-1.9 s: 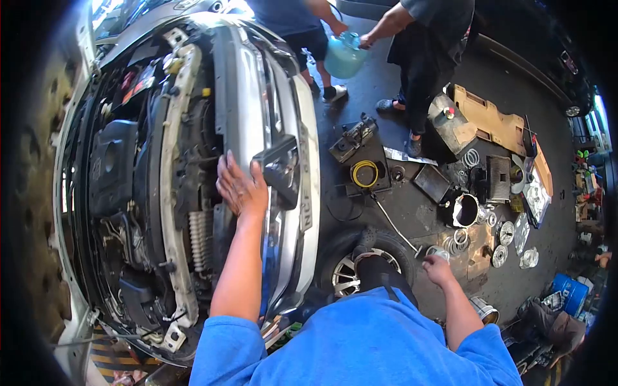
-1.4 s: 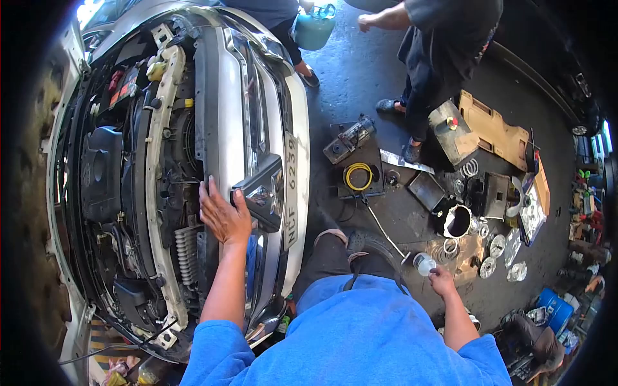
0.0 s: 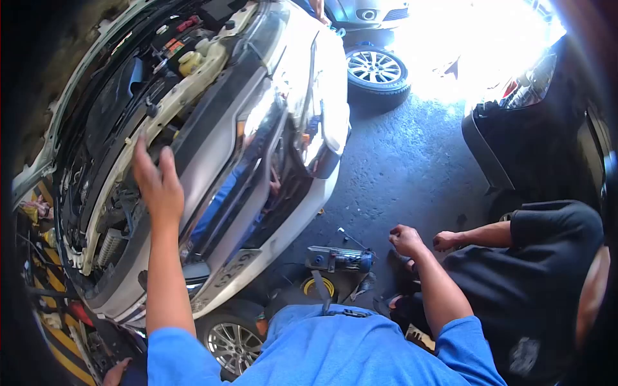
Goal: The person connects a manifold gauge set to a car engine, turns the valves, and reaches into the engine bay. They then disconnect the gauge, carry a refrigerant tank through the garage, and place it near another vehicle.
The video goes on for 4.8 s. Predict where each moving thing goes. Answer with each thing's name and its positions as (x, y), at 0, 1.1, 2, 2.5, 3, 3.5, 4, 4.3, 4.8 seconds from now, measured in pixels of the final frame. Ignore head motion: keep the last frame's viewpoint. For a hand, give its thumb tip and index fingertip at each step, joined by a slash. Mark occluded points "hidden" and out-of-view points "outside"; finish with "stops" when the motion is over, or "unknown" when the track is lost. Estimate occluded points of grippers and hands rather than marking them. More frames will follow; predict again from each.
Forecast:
left hand: (165, 150)/(143, 134) (147, 142)/(138, 148) outside outside outside outside outside (207, 1)/(205, 3) (205, 21)/(205, 24)
right hand: (391, 235)/(393, 231) (419, 102)/(416, 101) (395, 46)/(395, 48) (344, 14)/(345, 15) outside outside (266, 5)/(269, 6) (247, 3)/(250, 4) (231, 1)/(233, 1)

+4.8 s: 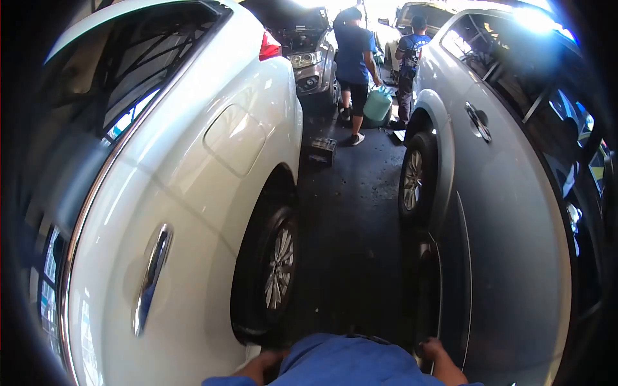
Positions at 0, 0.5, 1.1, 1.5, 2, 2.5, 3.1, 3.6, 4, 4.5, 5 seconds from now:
left hand: (285, 354)/(280, 352) (321, 179)/(316, 180) (317, 152)/(316, 159) (336, 82)/(334, 84) (329, 85)/(327, 89) (339, 48)/(338, 51) (342, 50)/(340, 52) (350, 50)/(348, 52) (349, 49)/(348, 50) (349, 51)/(348, 53) (351, 39)/(350, 40)
right hand: (420, 343)/(424, 341) (419, 244)/(421, 248) (405, 139)/(408, 141) (396, 123)/(398, 127) (377, 66)/(378, 68) (379, 59)/(380, 61) (381, 54)/(382, 56) (379, 63)/(380, 64) (378, 60)/(380, 62) (372, 44)/(373, 45) (373, 48)/(374, 49)

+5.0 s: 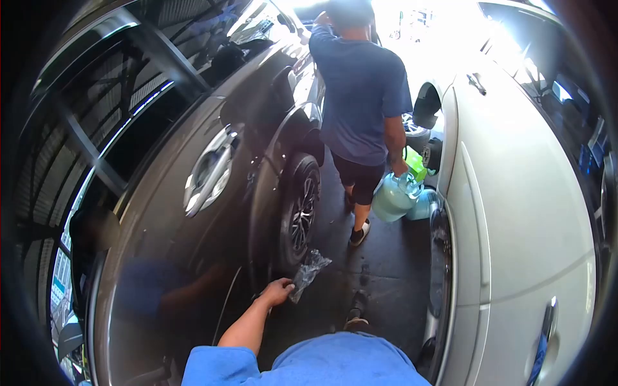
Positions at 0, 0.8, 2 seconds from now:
left hand: (292, 287)/(290, 283) (328, 196)/(322, 200) (344, 117)/(342, 123)
right hand: (402, 370)/(402, 372) (419, 197)/(419, 200) (400, 123)/(400, 126)

